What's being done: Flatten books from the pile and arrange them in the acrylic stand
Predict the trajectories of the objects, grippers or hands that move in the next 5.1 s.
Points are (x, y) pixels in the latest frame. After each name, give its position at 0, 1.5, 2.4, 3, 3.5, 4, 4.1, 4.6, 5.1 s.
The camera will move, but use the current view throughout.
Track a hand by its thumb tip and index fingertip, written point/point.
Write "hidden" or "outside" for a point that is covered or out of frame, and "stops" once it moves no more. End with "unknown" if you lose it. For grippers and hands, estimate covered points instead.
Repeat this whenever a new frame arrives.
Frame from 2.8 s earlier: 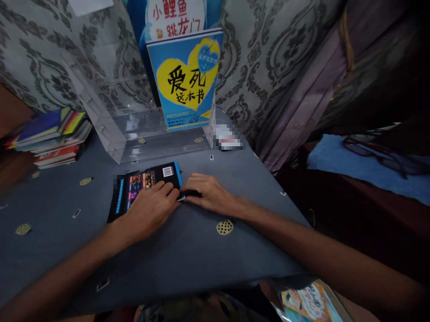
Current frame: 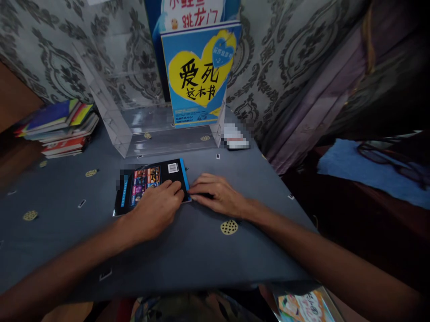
blue Earth book with black back cover: (152, 186) (176, 185) (175, 181) stops
left hand: (174, 200)/(178, 202) (158, 172)/(156, 176) (189, 210)/(191, 200) (179, 210)/(192, 200) (177, 210)/(189, 203) (179, 210)/(188, 205) (178, 210)/(189, 205) (178, 212)/(189, 205) (189, 202)/(186, 200)
right hand: (191, 197)/(186, 197) (188, 161)/(189, 155) (193, 173)/(188, 163) (205, 193)/(198, 197) (205, 196)/(199, 201) (205, 196)/(199, 201) (205, 196)/(199, 201) (206, 200)/(199, 204) (209, 216)/(199, 209)

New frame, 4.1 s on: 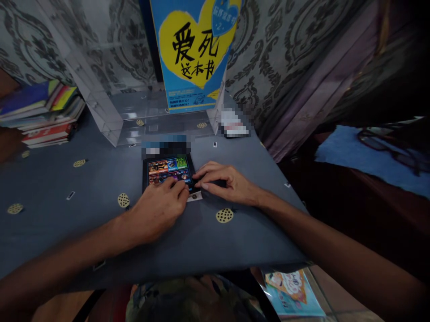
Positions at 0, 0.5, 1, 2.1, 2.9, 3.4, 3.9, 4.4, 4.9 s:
blue Earth book with black back cover: (169, 172) (169, 172) (167, 170) (171, 203) (172, 231) (176, 184) (170, 126) (171, 126) (172, 141)
left hand: (173, 200)/(184, 194) (173, 202)/(184, 195) (184, 191)/(181, 190) (169, 170)/(163, 169) (160, 177)/(154, 186) (154, 156)/(172, 176) (146, 139)/(150, 148) (156, 136)/(161, 140) (170, 154)/(169, 147)
right hand: (201, 185)/(195, 190) (202, 190)/(194, 193) (205, 205)/(194, 198) (204, 263)/(197, 240) (211, 268)/(198, 252) (228, 185)/(219, 182) (201, 123)/(205, 136) (188, 148)/(194, 156) (195, 153)/(191, 152)

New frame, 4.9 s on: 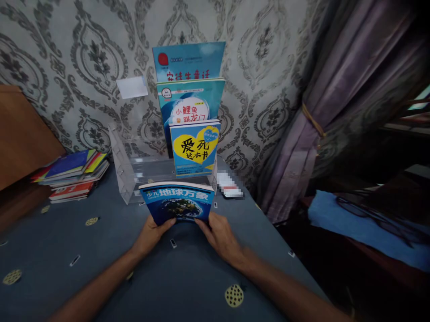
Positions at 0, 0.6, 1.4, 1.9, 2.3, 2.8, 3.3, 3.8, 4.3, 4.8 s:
blue Earth book with black back cover: (179, 205) (175, 209) (176, 204) (186, 203) (184, 200) (190, 187) (190, 189) (191, 184) stops
left hand: (177, 217)/(175, 208) (174, 221)/(171, 215) (166, 220)/(164, 207) (168, 221)/(164, 205) (168, 215)/(165, 202) (177, 197)/(177, 193) (177, 198)/(175, 196) (177, 197)/(172, 188) (177, 197)/(172, 189) (177, 194)/(176, 192)
right hand: (198, 217)/(194, 216) (196, 220)/(196, 221) (201, 217)/(200, 218) (200, 217)/(201, 218) (202, 214)/(202, 216) (210, 197)/(209, 197) (212, 198)/(212, 201) (212, 198)/(211, 202) (211, 198)/(212, 202) (210, 194)/(210, 197)

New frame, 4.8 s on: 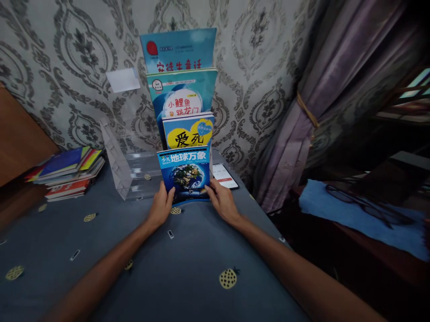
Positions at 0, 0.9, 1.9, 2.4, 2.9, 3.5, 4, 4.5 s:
blue Earth book with black back cover: (185, 175) (188, 155) (189, 152) (190, 157) (191, 163) stops
left hand: (172, 188)/(172, 186) (174, 169)/(172, 169) (173, 164)/(168, 165) (175, 168)/(167, 171) (177, 172)/(169, 177) (175, 167)/(168, 169) stops
right hand: (205, 187)/(205, 189) (207, 167)/(208, 171) (206, 163)/(206, 162) (207, 166)/(207, 160) (208, 163)/(210, 158) (211, 160)/(208, 157) stops

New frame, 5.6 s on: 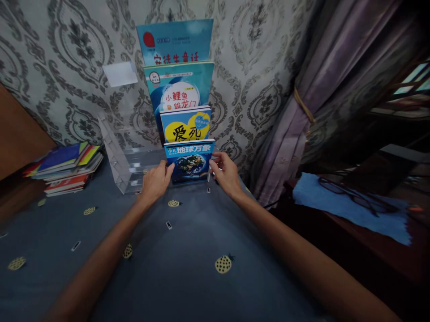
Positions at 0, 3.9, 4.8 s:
thin dark blue notice booklet: (60, 157) (47, 241) (167, 256)
left hand: (172, 166)/(168, 168) (76, 188)/(75, 197) (173, 234)/(178, 209)
right hand: (210, 161)/(211, 156) (133, 245)/(125, 244) (177, 229)/(170, 216)

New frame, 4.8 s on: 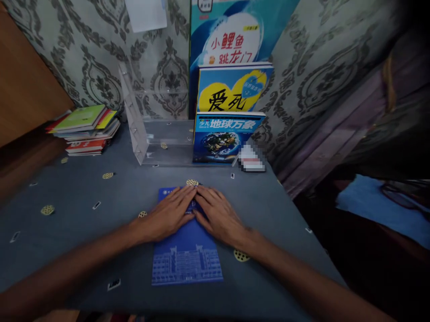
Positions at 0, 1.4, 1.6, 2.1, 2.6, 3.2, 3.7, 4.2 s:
thin dark blue notice booklet: (184, 234) (183, 232) (188, 235) (197, 204) (210, 180) (223, 135) stops
left hand: (191, 214)/(199, 190) (178, 204)/(166, 191) (177, 200)/(166, 192) (186, 161)/(178, 155) (196, 181)/(198, 175) (199, 143)/(201, 141) (198, 138)/(202, 132) (198, 140)/(200, 137)
right hand: (195, 210)/(188, 195) (192, 225)/(193, 198) (192, 224)/(194, 191) (214, 189)/(218, 190) (234, 172)/(234, 174) (249, 137)/(249, 138) (252, 130)/(251, 130) (247, 135)/(246, 136)

